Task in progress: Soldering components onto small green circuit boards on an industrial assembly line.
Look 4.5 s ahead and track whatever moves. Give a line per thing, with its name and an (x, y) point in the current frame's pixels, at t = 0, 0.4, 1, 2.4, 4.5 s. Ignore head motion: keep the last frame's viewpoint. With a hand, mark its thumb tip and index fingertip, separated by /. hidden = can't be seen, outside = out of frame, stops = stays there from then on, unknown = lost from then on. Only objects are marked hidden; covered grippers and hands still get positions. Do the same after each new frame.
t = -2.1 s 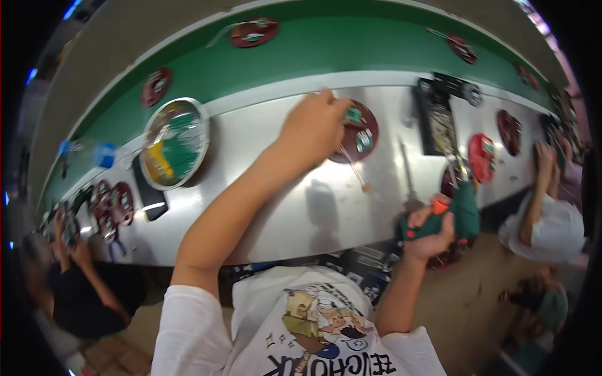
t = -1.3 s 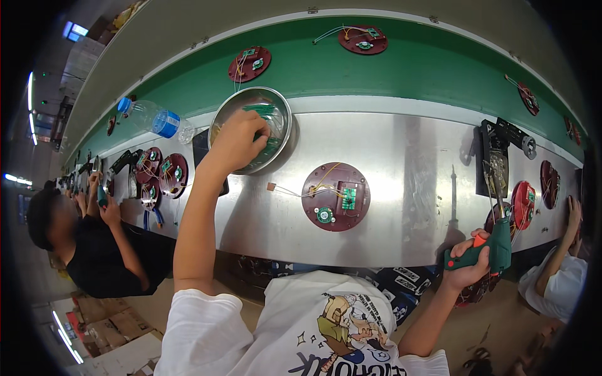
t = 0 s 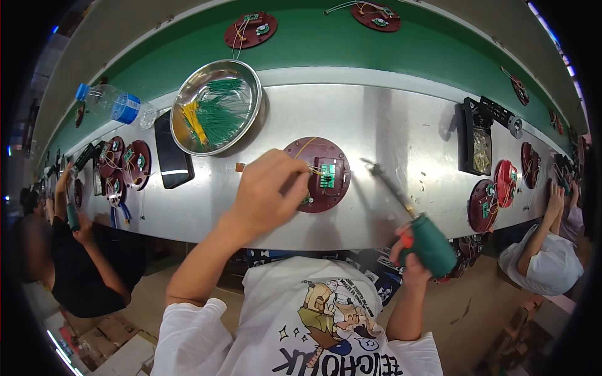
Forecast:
green soldering gun: (430, 244) (406, 251) (409, 247) (420, 243) (426, 248)
left hand: (303, 174)/(301, 167) (310, 184)/(310, 178) (312, 184)/(313, 176) (306, 187)/(304, 182) (314, 186)/(310, 181)
right hand: (415, 254)/(411, 224) (383, 261)/(384, 233) (385, 260)/(386, 235) (400, 256)/(396, 228) (403, 262)/(397, 233)

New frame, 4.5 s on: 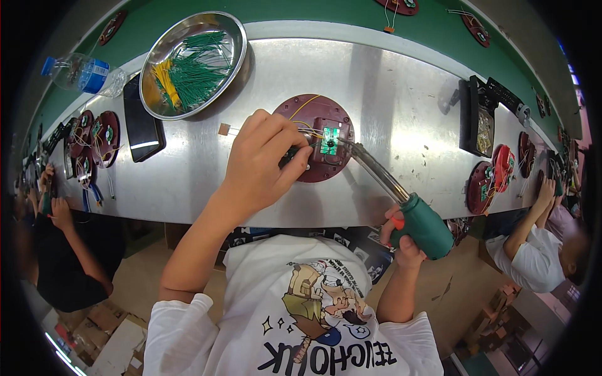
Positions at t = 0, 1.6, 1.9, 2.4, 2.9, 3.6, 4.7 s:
green soldering gun: (425, 226) (477, 211) (483, 202) (485, 200) (485, 200) (476, 207) (416, 229)
maroon disc with circuit boards: (398, 5) (397, 91) (323, 153) (321, 148) stops
left hand: (302, 151)/(298, 145) (370, 65)/(382, 54) (286, 116)/(304, 103) (221, 68)/(219, 67) (222, 68)/(218, 68) (265, 99)/(269, 91) (310, 156)/(314, 150)
right hand: (401, 240)/(393, 207) (466, 205)/(462, 187) (473, 201)/(469, 185) (474, 200)/(470, 184) (476, 199)/(470, 183) (461, 212)/(454, 189) (392, 244)/(391, 212)

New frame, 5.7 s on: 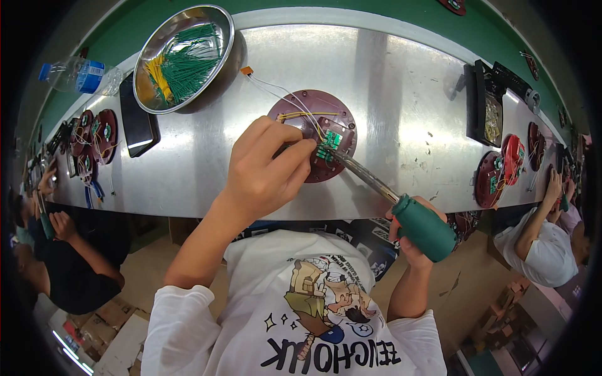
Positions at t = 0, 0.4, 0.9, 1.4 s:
green soldering gun: (423, 227) (426, 227) (430, 223) (442, 221)
right hand: (399, 243)/(397, 203) (402, 244)/(398, 204) (406, 240)/(400, 204) (420, 240)/(410, 201)

